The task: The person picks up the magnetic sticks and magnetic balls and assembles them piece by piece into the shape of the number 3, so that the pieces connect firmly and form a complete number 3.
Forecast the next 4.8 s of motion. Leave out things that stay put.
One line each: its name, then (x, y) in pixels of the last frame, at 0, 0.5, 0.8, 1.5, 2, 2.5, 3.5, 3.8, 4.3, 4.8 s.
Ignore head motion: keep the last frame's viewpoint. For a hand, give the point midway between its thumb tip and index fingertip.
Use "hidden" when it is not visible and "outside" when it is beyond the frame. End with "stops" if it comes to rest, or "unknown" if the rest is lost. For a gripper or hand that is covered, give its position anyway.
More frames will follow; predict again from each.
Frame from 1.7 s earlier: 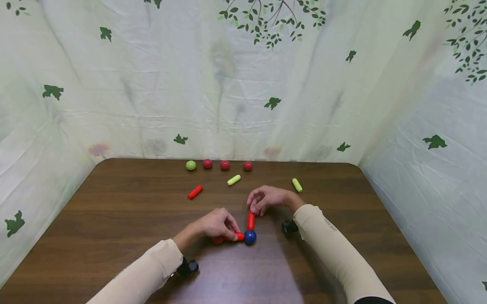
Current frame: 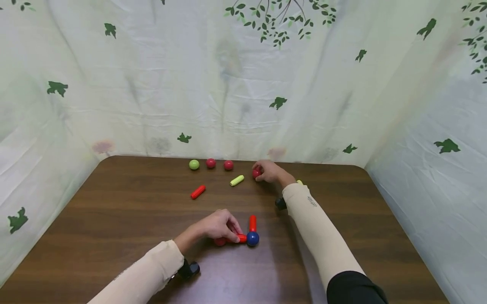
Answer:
red magnetic ball: (256, 173) (257, 187) (256, 195) (254, 206) stops
right hand: (247, 175) (248, 189) (248, 196) (245, 208) stops

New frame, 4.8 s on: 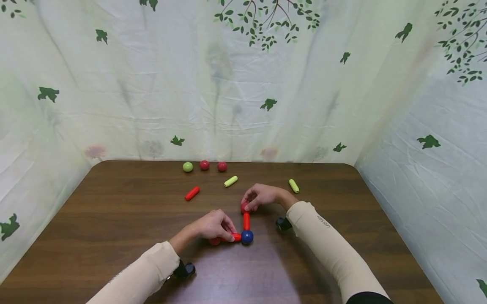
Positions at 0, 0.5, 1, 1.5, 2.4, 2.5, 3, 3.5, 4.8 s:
yellow-green magnetic stick: (231, 182) (231, 182) (231, 182) (231, 182) (231, 182) (231, 182) (233, 184) (238, 187) (249, 192)
right hand: (237, 208) (237, 209) (237, 209) (237, 209) (228, 183) (225, 182) (225, 186) (232, 189) (240, 189)

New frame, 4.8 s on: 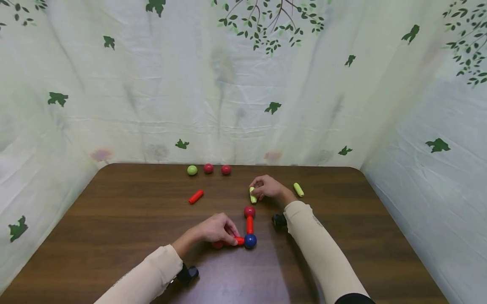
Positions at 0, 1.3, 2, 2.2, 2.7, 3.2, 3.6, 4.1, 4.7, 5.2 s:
red magnetic ball: (226, 170) (226, 170) (226, 170) (226, 170) (226, 170) (226, 170) (226, 170) (228, 176) (240, 173) (249, 181)
right hand: (244, 192) (242, 193) (241, 191) (241, 188) (240, 185) (228, 176) (217, 171) (220, 178) (231, 176) (241, 181)

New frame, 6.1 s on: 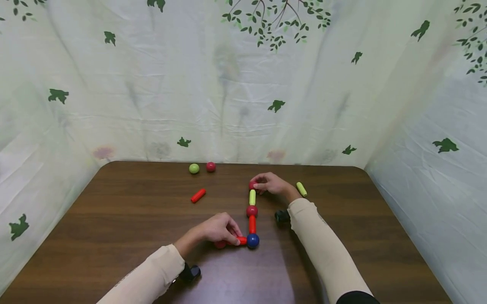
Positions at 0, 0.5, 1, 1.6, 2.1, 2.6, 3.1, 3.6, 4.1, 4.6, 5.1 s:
right hand: (246, 185) (245, 186) (244, 186) (243, 186) (242, 186) (243, 186) (248, 183) (285, 181) (291, 186) stops

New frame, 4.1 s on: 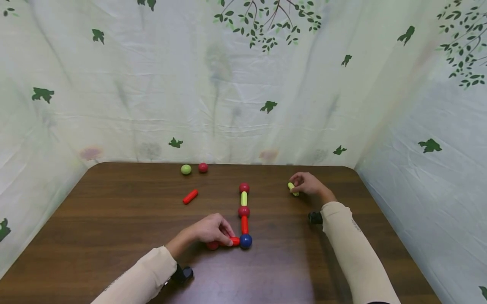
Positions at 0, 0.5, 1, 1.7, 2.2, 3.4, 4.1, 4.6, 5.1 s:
yellow-green magnetic stick: (293, 189) (291, 189) (290, 189) (270, 181) (259, 177) (237, 176) (228, 183) stops
right hand: (283, 186) (283, 189) (282, 189) (263, 183) (252, 178) (230, 178) (222, 184) (222, 187) (224, 187)

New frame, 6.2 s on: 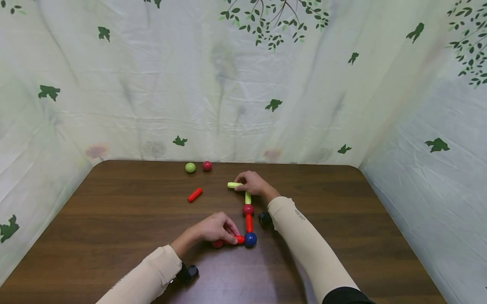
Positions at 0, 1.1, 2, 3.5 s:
right hand: (228, 187) (228, 188) (242, 180) (241, 197)

